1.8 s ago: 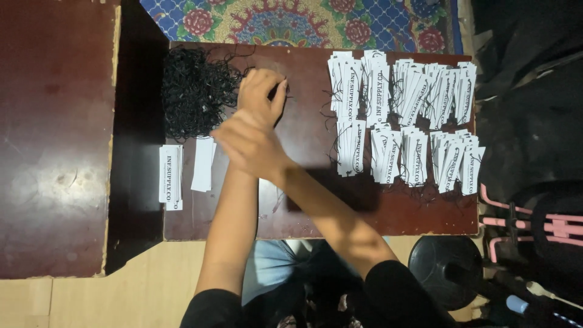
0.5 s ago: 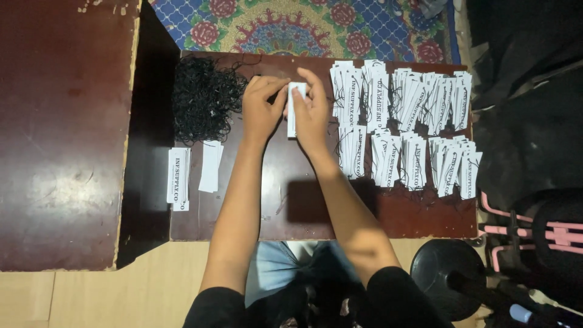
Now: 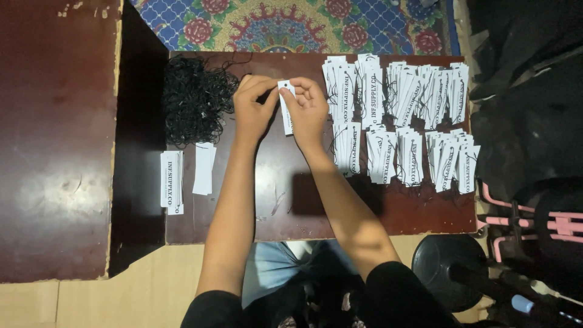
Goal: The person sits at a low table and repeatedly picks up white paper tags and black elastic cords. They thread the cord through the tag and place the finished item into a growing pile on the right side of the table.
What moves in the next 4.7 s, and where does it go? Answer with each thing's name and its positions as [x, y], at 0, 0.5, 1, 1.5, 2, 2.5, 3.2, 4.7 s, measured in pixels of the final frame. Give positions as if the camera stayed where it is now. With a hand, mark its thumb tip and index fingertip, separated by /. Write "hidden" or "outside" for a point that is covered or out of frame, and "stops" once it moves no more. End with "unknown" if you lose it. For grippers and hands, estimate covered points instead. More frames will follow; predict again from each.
white printed paper tag: [287, 108] [285, 101] [285, 103] [273, 88] [259, 81] [268, 83] [320, 58] [345, 89]
black elastic cord: hidden hidden hidden [276, 97] [259, 95] [258, 90] hidden hidden
left hand: [279, 86]/[284, 82] [278, 84]/[281, 83] [279, 87]/[288, 84] [261, 73]/[266, 73] [235, 69]/[240, 66] [248, 70]/[253, 71] [240, 71]/[255, 75] [250, 82]/[248, 85]
right hand: [285, 89]/[292, 82] [279, 91]/[285, 78] [290, 89]/[289, 87] [283, 101]/[283, 111] [278, 108]/[275, 112] [269, 101]/[277, 94] [316, 79]/[321, 73] [275, 99]/[276, 92]

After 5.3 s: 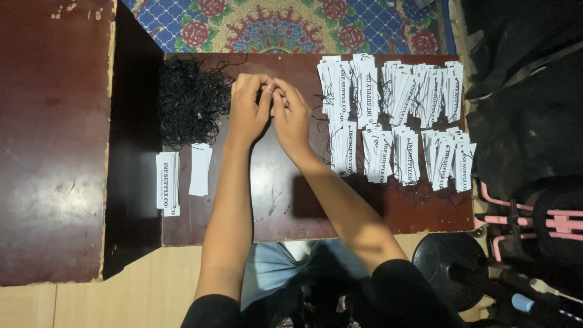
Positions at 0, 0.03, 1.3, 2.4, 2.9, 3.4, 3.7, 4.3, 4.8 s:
white printed paper tag: [200, 169] [200, 169] [200, 169] [195, 175] [194, 172] [268, 104] [269, 95] [278, 110] [279, 109]
black elastic cord: [271, 90] [272, 90] [243, 115] hidden hidden hidden hidden hidden hidden
left hand: [270, 85]/[272, 88] [271, 85]/[272, 88] [236, 73]/[245, 70] [263, 83]/[269, 85] [263, 83]/[268, 82] [272, 84]/[271, 76] [272, 83]/[272, 76] [272, 87]/[275, 80] [276, 90]/[279, 88]
right hand: [278, 94]/[275, 80] [279, 94]/[275, 81] [249, 151]/[259, 157] [205, 193]/[203, 179] [195, 170]/[196, 169] [287, 92]/[281, 96] [286, 90]/[288, 91] [281, 91]/[274, 77] [283, 91]/[283, 77]

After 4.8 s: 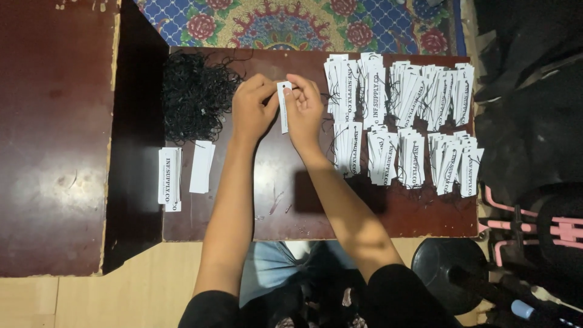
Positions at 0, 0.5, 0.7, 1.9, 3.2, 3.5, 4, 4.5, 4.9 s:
white printed paper tag: [284, 107] [287, 104] [286, 99] [268, 87] [347, 83] stops
left hand: [282, 87]/[285, 86] [286, 89]/[288, 87] [286, 89]/[291, 86] [249, 70]/[251, 72] [230, 68]/[243, 71] [236, 68]/[237, 59] [255, 89]/[249, 91] [283, 85]/[281, 86] [286, 84]/[293, 88]
right hand: [289, 89]/[290, 75] [291, 88]/[291, 78] [290, 89]/[289, 82] [264, 107]/[271, 100] [344, 100]/[354, 96] [314, 88]/[318, 94] [282, 104]/[285, 107] [286, 100]/[291, 84] [295, 92]/[294, 85]

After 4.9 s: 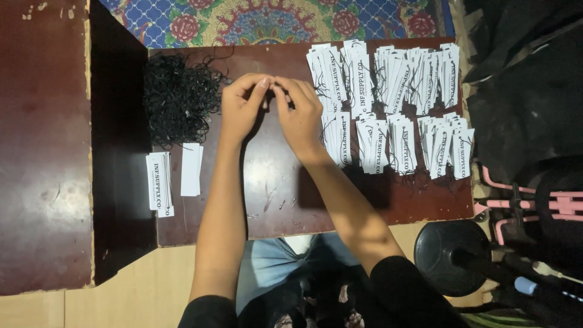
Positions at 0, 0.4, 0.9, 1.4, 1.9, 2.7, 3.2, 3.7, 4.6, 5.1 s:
white printed paper tag: [191, 170] [191, 170] [191, 170] [191, 170] [190, 168] [235, 130] [282, 101] [293, 83] stops
black elastic cord: [271, 86] [267, 88] [239, 113] [251, 96] hidden hidden hidden hidden hidden hidden
left hand: [267, 78]/[274, 81] [262, 74]/[272, 94] [220, 63]/[239, 66] [248, 72]/[258, 91] [267, 78]/[273, 92] [272, 82]/[276, 82] [273, 85]/[280, 79] [271, 88]/[279, 79] [277, 97]/[280, 90] [282, 104]/[282, 93]
right hand: [277, 86]/[275, 79] [272, 90]/[273, 92] [250, 144]/[244, 147] [246, 111]/[244, 114] [193, 191]/[186, 177] [239, 102]/[220, 96] [287, 87]/[287, 64] [308, 77]/[311, 73] stops

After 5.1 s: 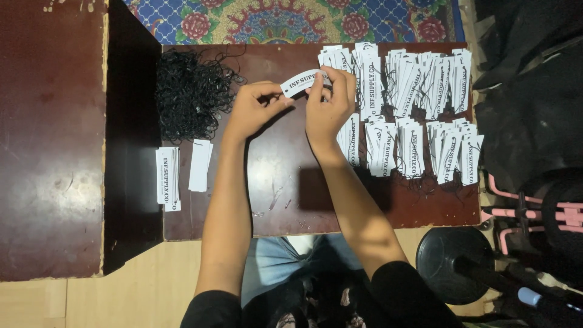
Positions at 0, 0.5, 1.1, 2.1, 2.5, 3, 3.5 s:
white printed paper tag: [305, 81] [304, 84] [303, 76] [259, 48] [275, 93] [265, 98] [268, 90]
left hand: [292, 102]/[293, 91] [285, 90]/[291, 89] [278, 87]/[289, 90] [233, 62]/[244, 68] [246, 75]/[249, 90] [244, 75]/[244, 89] [255, 69]/[249, 81]
right hand: [320, 75]/[321, 68] [294, 84]/[288, 83] [287, 86]/[288, 91] [300, 93]/[298, 95] [279, 91]/[285, 87] [260, 104]/[263, 98] [269, 100]/[272, 94]

